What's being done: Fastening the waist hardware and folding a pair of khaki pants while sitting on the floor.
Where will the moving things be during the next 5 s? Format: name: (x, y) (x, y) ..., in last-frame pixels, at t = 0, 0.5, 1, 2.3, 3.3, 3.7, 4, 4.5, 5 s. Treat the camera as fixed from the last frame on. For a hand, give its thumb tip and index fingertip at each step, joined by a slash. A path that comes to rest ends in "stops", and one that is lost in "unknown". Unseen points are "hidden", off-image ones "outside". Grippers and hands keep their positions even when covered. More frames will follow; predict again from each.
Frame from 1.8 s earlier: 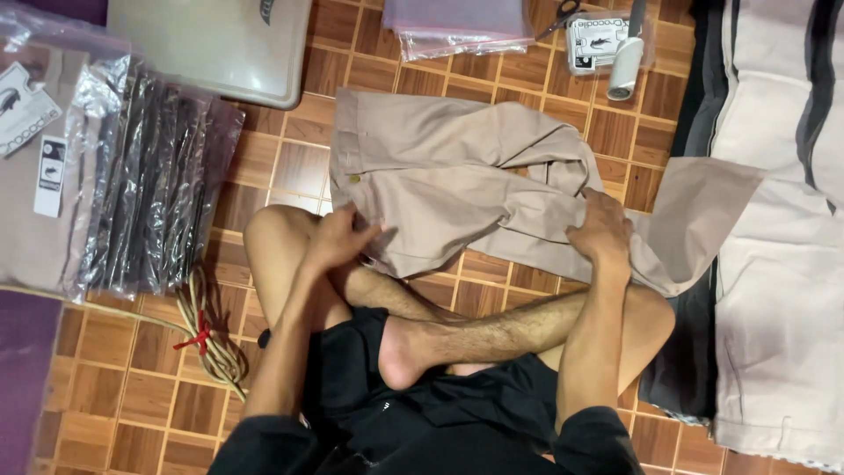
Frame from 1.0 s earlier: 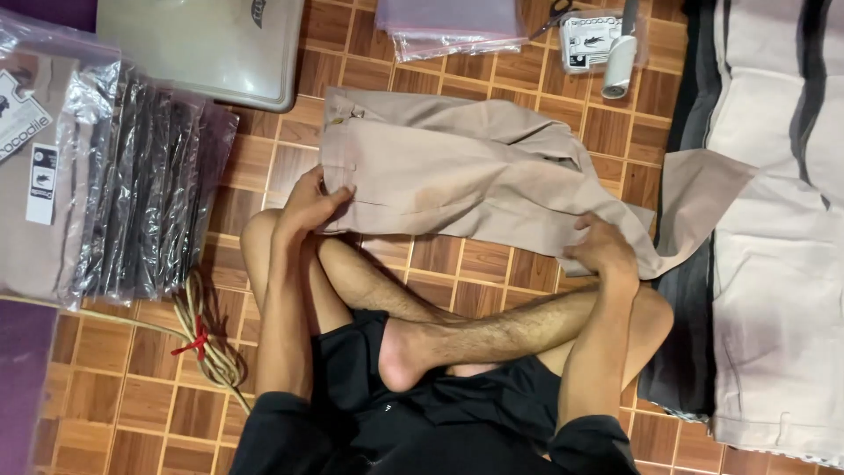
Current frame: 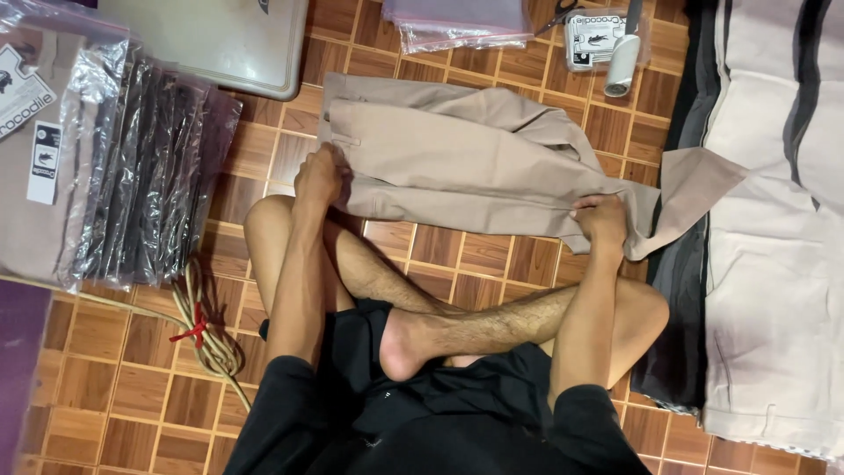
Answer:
khaki pants: (491, 165) (498, 159) (495, 157) (487, 151) (492, 161) (487, 163) (481, 159) (474, 149) (470, 157)
left hand: (347, 172)/(334, 158) (349, 137)/(336, 135) (344, 134)/(333, 130) (357, 142)/(339, 147) (362, 220)/(351, 182) (339, 155)/(327, 142) (354, 183)/(327, 106) (307, 128)/(301, 120) (303, 165)/(288, 108)
right hand: (578, 220)/(574, 209) (528, 191)/(534, 169) (534, 171)/(543, 172) (547, 164)/(556, 165) (554, 170)/(561, 174) (520, 206)/(525, 199) (515, 231)/(514, 183) (561, 177)/(558, 159) (580, 191)/(580, 176)

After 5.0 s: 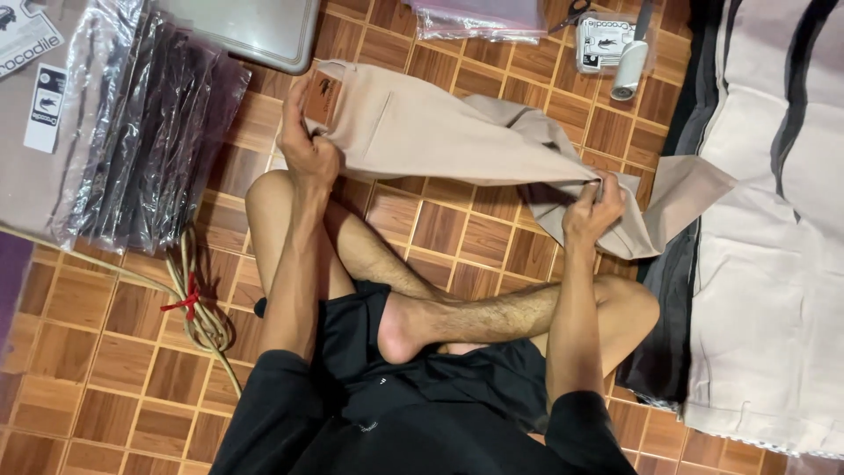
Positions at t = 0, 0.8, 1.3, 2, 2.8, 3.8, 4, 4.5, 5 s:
khaki pants: (485, 145) (498, 154) (496, 154) (491, 162) (502, 161) (498, 216) (495, 215) (484, 207) (472, 200)
left hand: (317, 139)/(308, 78) (324, 116)/(322, 102) (355, 149)/(347, 157) (343, 105)/(345, 123) (466, 216)/(481, 199) (412, 189)/(407, 193) (409, 194)/(404, 197) (410, 143)/(402, 150) (391, 176)/(377, 167)
right hand: (588, 188)/(589, 173) (579, 176)/(578, 173) (606, 172)/(599, 174) (549, 171)/(566, 158) (588, 172)/(599, 169) (580, 242)/(578, 241) (573, 211)/(567, 204) (499, 188)/(516, 182) (521, 214)/(542, 203)

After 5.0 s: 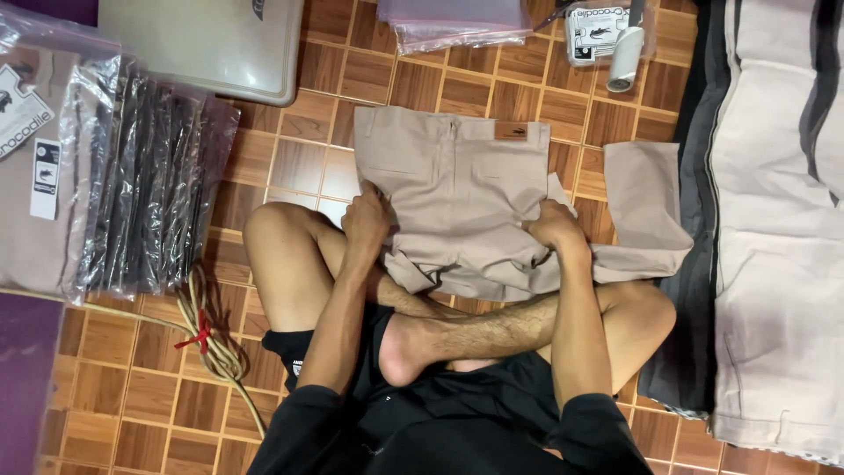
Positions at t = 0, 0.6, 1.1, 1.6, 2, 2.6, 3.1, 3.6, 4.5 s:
khaki pants: (468, 218) (471, 213) (492, 211) (483, 210) (479, 212) (479, 212) (477, 210) (476, 215) (473, 217)
left hand: (384, 202)/(370, 194) (377, 157)/(371, 155) (382, 180)/(373, 166) (337, 151)/(338, 171) (342, 154)/(339, 179) (342, 155)/(340, 179) (335, 157)/(337, 176) (349, 170)/(350, 188) (341, 172)/(344, 185)
right hand: (520, 228)/(543, 214) (543, 175)/(541, 182) (567, 175)/(565, 195) (602, 170)/(589, 184) (600, 175)/(586, 186) (600, 172)/(591, 201) (607, 173)/(593, 200) (591, 182)/(576, 184) (557, 205)/(546, 204)

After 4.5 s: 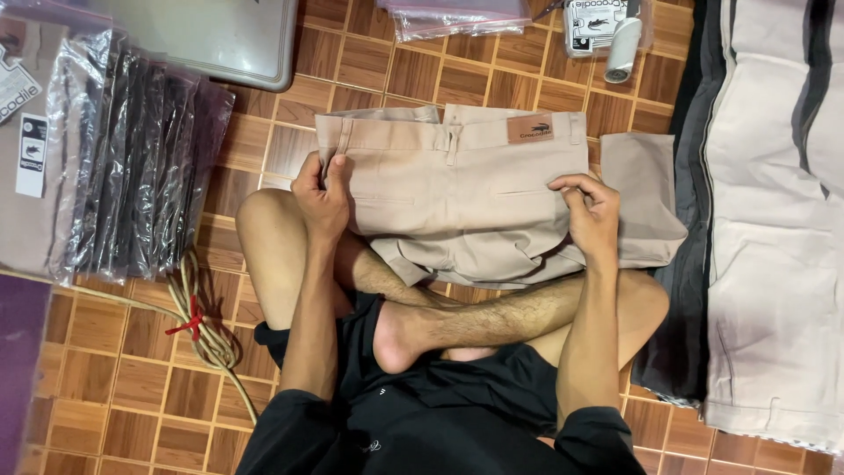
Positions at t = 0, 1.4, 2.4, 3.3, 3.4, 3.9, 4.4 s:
khaki pants: (475, 202) (472, 197) (508, 199) (387, 157) (372, 143) (471, 222) (459, 229)
left hand: (341, 153)/(343, 167) (327, 150)/(328, 144) (481, 259)/(493, 209) (263, 7)/outside outside (527, 324)/(522, 294) (418, 161)/(385, 139)
right hand: (560, 190)/(549, 189) (565, 195)/(582, 163) (524, 177)/(531, 170) (509, 231)/(493, 215) (521, 191)/(514, 185) (547, 166)/(543, 148) (489, 202)/(499, 198)

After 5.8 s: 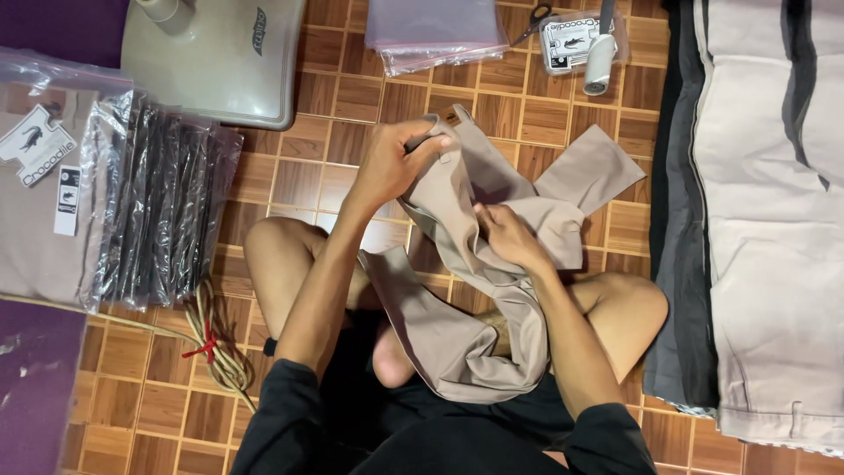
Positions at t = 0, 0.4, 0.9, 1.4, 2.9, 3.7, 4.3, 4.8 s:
khaki pants: (477, 251) (477, 256) (490, 245) (481, 251) (490, 253) (477, 229) (459, 224) (483, 226)
left hand: (450, 143)/(436, 158) (459, 155)/(455, 146) (431, 182)/(403, 178) (424, 200)/(425, 203) (439, 196)/(438, 183) (421, 191)/(431, 201) (419, 200)/(412, 196) (474, 208)/(464, 228)
right hand: (482, 206)/(483, 229) (470, 235)/(472, 236) (511, 198)/(518, 210) (473, 192)/(478, 208) (508, 218)/(507, 226) (529, 169)/(520, 171) (481, 220)/(490, 233) (499, 205)/(513, 215)

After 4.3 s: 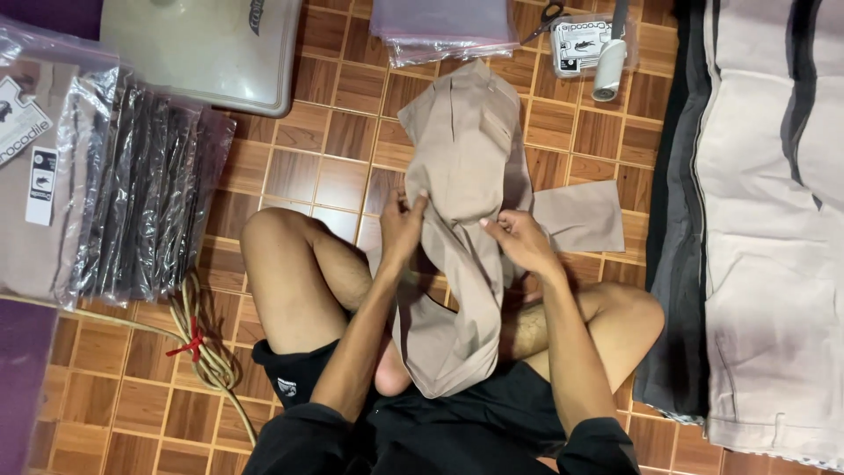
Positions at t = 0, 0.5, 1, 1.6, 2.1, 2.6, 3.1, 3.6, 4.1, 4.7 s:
khaki pants: (464, 224) (492, 228) (485, 227) (471, 238) (470, 239) (471, 239) (488, 243) (485, 195) (482, 216) (516, 230)
left hand: (424, 197)/(417, 193) (486, 210)/(471, 229) (423, 195)/(439, 197) (418, 236)/(424, 255) (412, 239)/(423, 253) (419, 261)/(429, 272) (438, 207)/(436, 209) (442, 200)/(450, 205) (418, 178)/(424, 174) (460, 231)/(472, 245)
right hand: (488, 222)/(496, 236) (508, 208)/(521, 219) (518, 195)/(524, 203) (502, 247)/(497, 254) (500, 252)/(508, 270) (513, 269)/(505, 272) (568, 203)/(549, 205) (531, 194)/(526, 199) (555, 185)/(539, 196) (601, 214)/(579, 209)

